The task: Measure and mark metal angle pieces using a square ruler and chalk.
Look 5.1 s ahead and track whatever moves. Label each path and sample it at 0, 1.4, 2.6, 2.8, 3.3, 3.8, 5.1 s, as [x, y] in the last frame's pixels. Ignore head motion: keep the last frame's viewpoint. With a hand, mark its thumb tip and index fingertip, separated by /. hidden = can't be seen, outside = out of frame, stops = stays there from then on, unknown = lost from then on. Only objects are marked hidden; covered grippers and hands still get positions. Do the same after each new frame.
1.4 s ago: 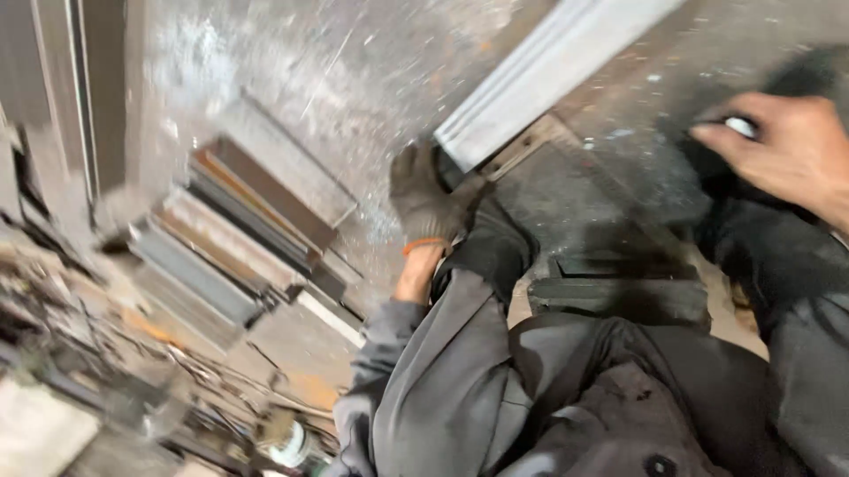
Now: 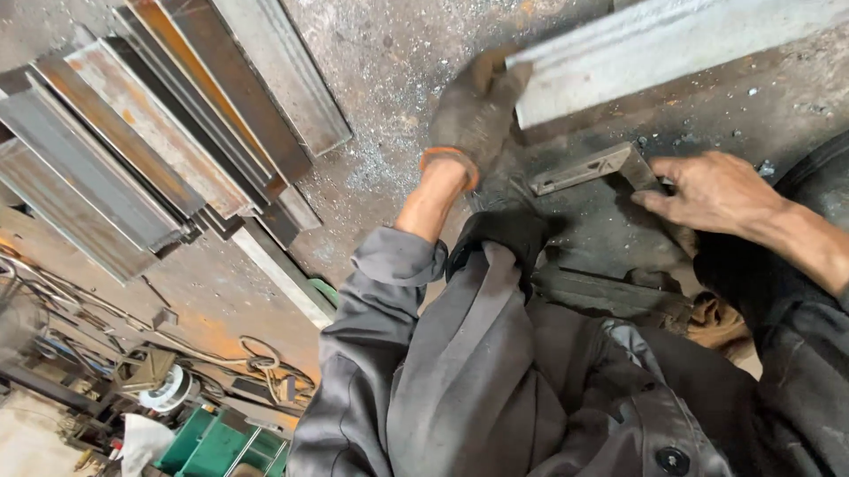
short rust-streaked metal angle piece: hidden [510, 58] [598, 47] [596, 64] [595, 83] [700, 27] [700, 27]
steel square ruler: [659, 203] [617, 247] [819, 183] [818, 188] [843, 176] [625, 180] [618, 85]
white chalk stick: [665, 182] [618, 216] hidden hidden hidden hidden outside
left hand: [522, 66]/[512, 45] [594, 42]/[557, 21] [583, 132]/[555, 59] [552, 131]/[544, 12] [562, 116]/[549, 49] [697, 189]/[723, 79] [497, 92]/[487, 107]
right hand: [642, 201]/[656, 175] [602, 227]/[606, 207] outside/[834, 160] [848, 169]/[831, 164] outside [667, 195]/[661, 185] [836, 83]/[844, 40]

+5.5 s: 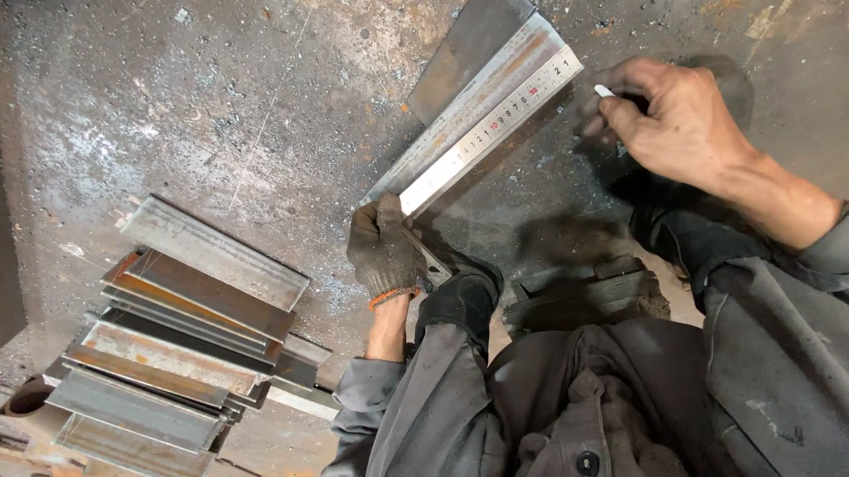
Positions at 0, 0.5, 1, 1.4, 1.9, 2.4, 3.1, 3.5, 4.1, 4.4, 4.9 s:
steel square ruler: [487, 136] [489, 134] [490, 135] [491, 137] [539, 151] [545, 134] [552, 136] [556, 139] [551, 135] stops
white chalk stick: [605, 93] [578, 90] [575, 89] [595, 102] [591, 156] [605, 145] [621, 141] [594, 83] [562, 86] [569, 81] [535, 70]
left hand: [390, 197]/[393, 206] [389, 197]/[395, 208] [390, 198]/[394, 208] [387, 201]/[392, 211] [501, 66]/[478, 50] [496, 59]/[467, 17] [502, 66]/[463, 16] [505, 69]/[466, 10] [496, 61]/[456, 27] [496, 65]/[459, 18] [495, 69]/[454, 25]
right hand: [610, 102]/[594, 89] [582, 100]/[595, 100] [579, 97]/[591, 96] [599, 111]/[617, 99] [573, 175]/[578, 148] [586, 161]/[587, 152] [602, 154]/[603, 140] [601, 104]/[587, 76] [572, 108]/[551, 72] [578, 103]/[582, 80] [552, 90]/[549, 65]

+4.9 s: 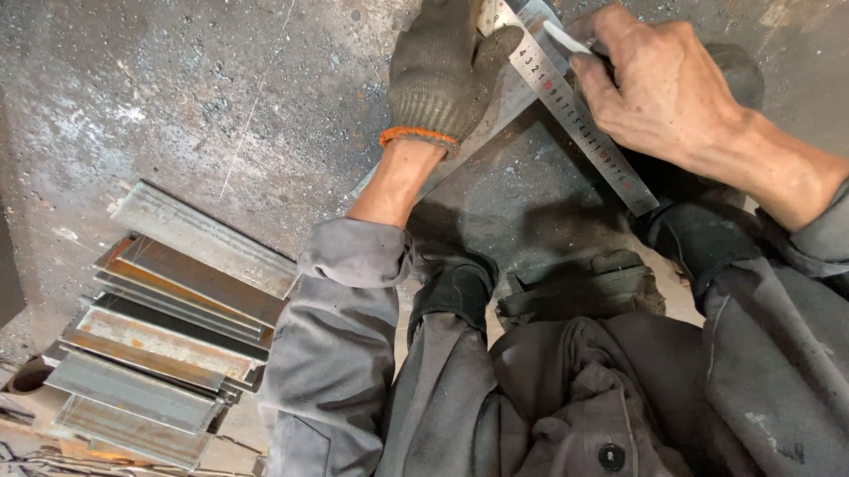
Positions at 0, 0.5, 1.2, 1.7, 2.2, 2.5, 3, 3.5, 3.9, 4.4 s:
steel square ruler: [570, 114] [573, 123] [582, 84] [592, 83] [594, 80] [594, 81] [595, 82] [595, 85] [591, 82] [581, 85]
white chalk stick: [565, 38] [532, 28] [631, 118] [634, 109] [637, 105] [637, 105] [637, 106] [635, 107] [594, 40] [548, 24]
left hand: [522, 39]/outside [513, 39]/[486, 2] [501, 21]/outside [499, 24]/outside [501, 24]/outside [501, 25]/outside [502, 27]/outside [499, 29]/outside stops
right hand: [582, 60]/[580, 35] [547, 47]/[551, 24] [641, 132]/[649, 123] [637, 120]/[632, 110] [638, 116]/[633, 108] [638, 116]/[634, 106] [640, 116]/[634, 107] [637, 118]/[633, 108] [617, 54]/[620, 46] [569, 37]/[571, 24]

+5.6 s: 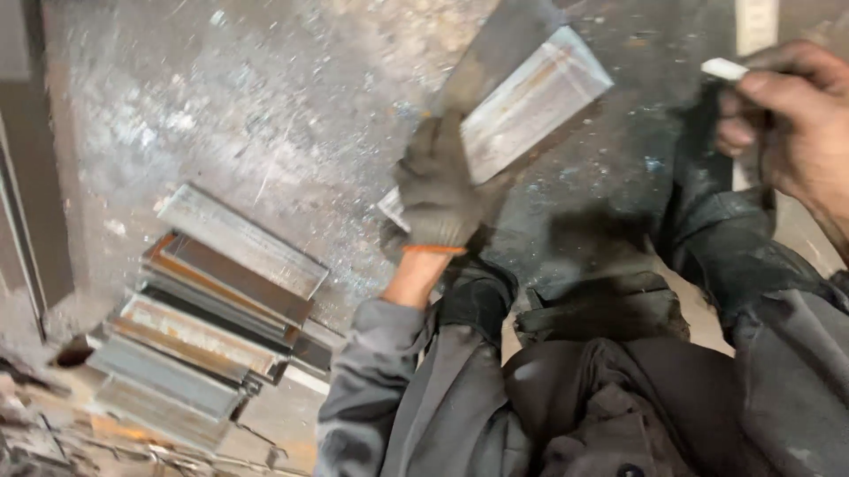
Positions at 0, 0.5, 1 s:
short rust-streaked metal angle piece: [501, 130] [485, 114] [130, 347]
steel square ruler: [756, 46] [747, 103] [742, 132]
left hand: [517, 167]/[451, 110] [464, 205]/[418, 169] [272, 309]/[261, 304]

